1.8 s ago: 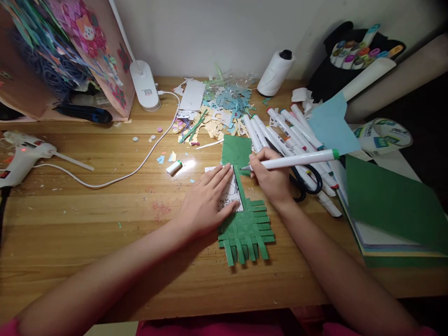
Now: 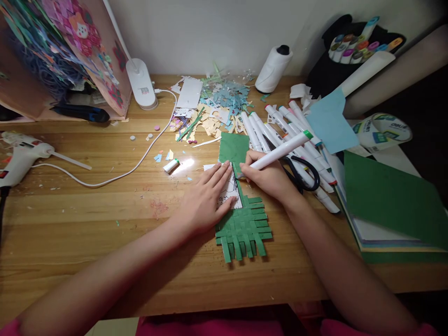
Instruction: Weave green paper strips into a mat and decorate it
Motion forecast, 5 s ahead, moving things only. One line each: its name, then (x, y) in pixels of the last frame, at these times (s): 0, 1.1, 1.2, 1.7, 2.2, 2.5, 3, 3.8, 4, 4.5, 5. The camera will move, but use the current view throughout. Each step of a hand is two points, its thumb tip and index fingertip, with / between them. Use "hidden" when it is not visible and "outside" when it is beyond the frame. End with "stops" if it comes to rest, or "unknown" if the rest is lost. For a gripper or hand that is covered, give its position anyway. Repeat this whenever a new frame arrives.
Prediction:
white marker with green end: (278, 153) (260, 167) (260, 167) (263, 165) (303, 158) (263, 174) (254, 172) (281, 153) (334, 134) (236, 143) (283, 164)
white card with black drawings: hidden (223, 187) (223, 187) (222, 187) (222, 187) (216, 175) (184, 210) (182, 214) (180, 215) (179, 213) (173, 200)
small green paper square: (237, 185) (237, 185) (237, 185) (237, 185) (237, 185) (237, 185) (237, 185) (246, 161) (295, 145) (293, 151) (293, 151)
small green paper square: (234, 150) (234, 150) (234, 150) (234, 150) (234, 150) (234, 150) (234, 150) (234, 150) (234, 150) (230, 154) (239, 176)
right hand: (240, 167)/(252, 173) (239, 195)/(254, 193) (240, 197)/(254, 194) (239, 192)/(254, 192) (254, 149)/(260, 158) (244, 154)/(242, 155) (237, 163)/(243, 154) (269, 146)/(284, 137) (323, 126)/(347, 119) (237, 142)/(238, 130) (249, 149)/(263, 145)

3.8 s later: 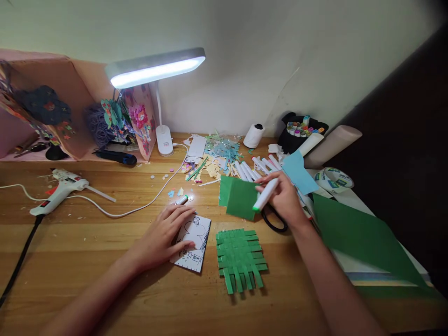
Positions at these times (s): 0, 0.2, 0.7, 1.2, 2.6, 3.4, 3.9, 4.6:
white marker with green end: (266, 194) (299, 182) (234, 184) (266, 202) (234, 209) (235, 208) (235, 206) (254, 215)
white card with black drawings: (192, 243) (191, 243) (190, 241) (187, 229) (210, 220) stops
small green paper square: (242, 199) (276, 188) (276, 193) stops
small green paper square: (226, 190) (226, 190) (230, 193) (237, 209) (234, 217) stops
left hand: (193, 242)/(198, 212) (194, 241)/(197, 212) (188, 231)/(191, 208) (186, 220)/(179, 199) (211, 220)/(212, 202) (223, 239)/(223, 212) (219, 235)/(223, 211) (219, 235)/(223, 211)
right hand: (257, 188)/(267, 182) (292, 177)/(304, 173) (235, 183)/(235, 175) (244, 190)/(252, 188) (231, 203)/(232, 196) (234, 202)/(235, 195) (233, 202)/(236, 195) (231, 203)/(226, 198)

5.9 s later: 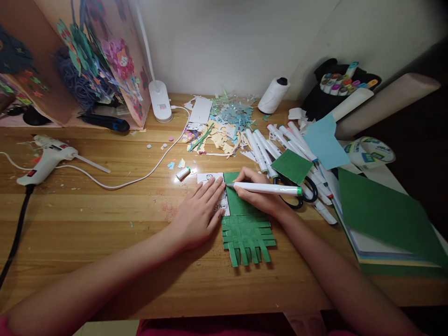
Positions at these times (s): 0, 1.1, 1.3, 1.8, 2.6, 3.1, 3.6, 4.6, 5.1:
white marker with green end: (265, 189) (267, 198) (269, 192) (269, 190) (262, 184) (274, 189) (268, 192) (277, 177) (267, 182)
right hand: (235, 188)/(238, 187) (244, 213)/(245, 211) (245, 211)/(247, 208) (244, 209)/(247, 204) (235, 179)/(238, 177) (244, 199)/(246, 196) (244, 213)/(247, 211) (243, 178)/(246, 181) (239, 175)/(242, 175)

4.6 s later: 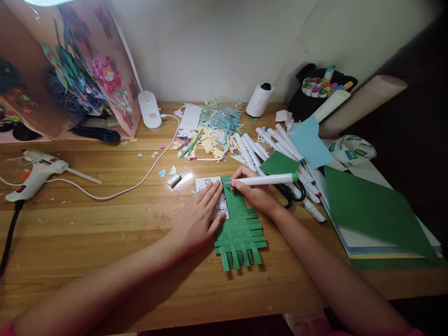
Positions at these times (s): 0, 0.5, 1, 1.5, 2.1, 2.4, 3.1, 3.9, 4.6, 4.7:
white marker with green end: (263, 180) (254, 185) (263, 185) (264, 193) (260, 193) (260, 190) (263, 183) (267, 185) (264, 193) (264, 193)
right hand: (232, 182)/(235, 185) (228, 180)/(231, 180) (233, 195)/(236, 194) (239, 213)/(240, 212) (239, 216)/(241, 214) (238, 212)/(241, 210) (235, 177)/(236, 177) (238, 196)/(240, 194) (245, 215)/(244, 214) (245, 216)/(245, 215)

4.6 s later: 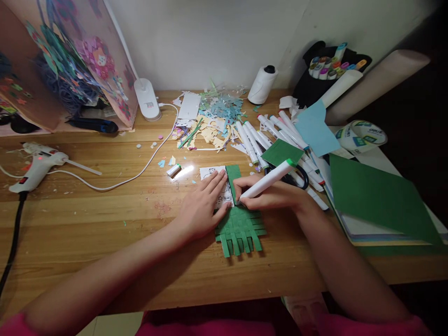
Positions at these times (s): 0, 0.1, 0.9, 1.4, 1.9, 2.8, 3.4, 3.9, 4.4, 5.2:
white marker with green end: (265, 181) (265, 182) (269, 170) (277, 164) (265, 169) (271, 175) (270, 179) (272, 173) (276, 165) (271, 168)
right hand: (245, 204)/(245, 203) (245, 205)/(245, 204) (247, 192)/(248, 194) (242, 169)/(244, 173) (236, 165)/(237, 167) (247, 196)/(248, 195) (250, 203)/(249, 202) (249, 198)/(251, 196) (242, 168)/(245, 170) (240, 170)/(243, 171)

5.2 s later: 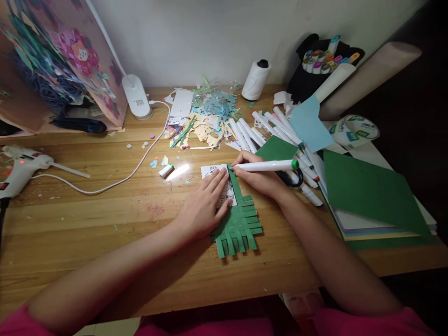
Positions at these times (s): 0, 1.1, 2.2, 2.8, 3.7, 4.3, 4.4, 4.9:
white marker with green end: (265, 166) (266, 176) (267, 167) (266, 167) (275, 170) (272, 176) (271, 175) (300, 151)
right hand: (234, 168)/(237, 170) (247, 202)/(245, 201) (240, 164)/(243, 159) (238, 168)/(241, 165) (248, 192)/(251, 187) (253, 202)/(251, 199) (253, 202)/(251, 199) (265, 164)/(264, 165)

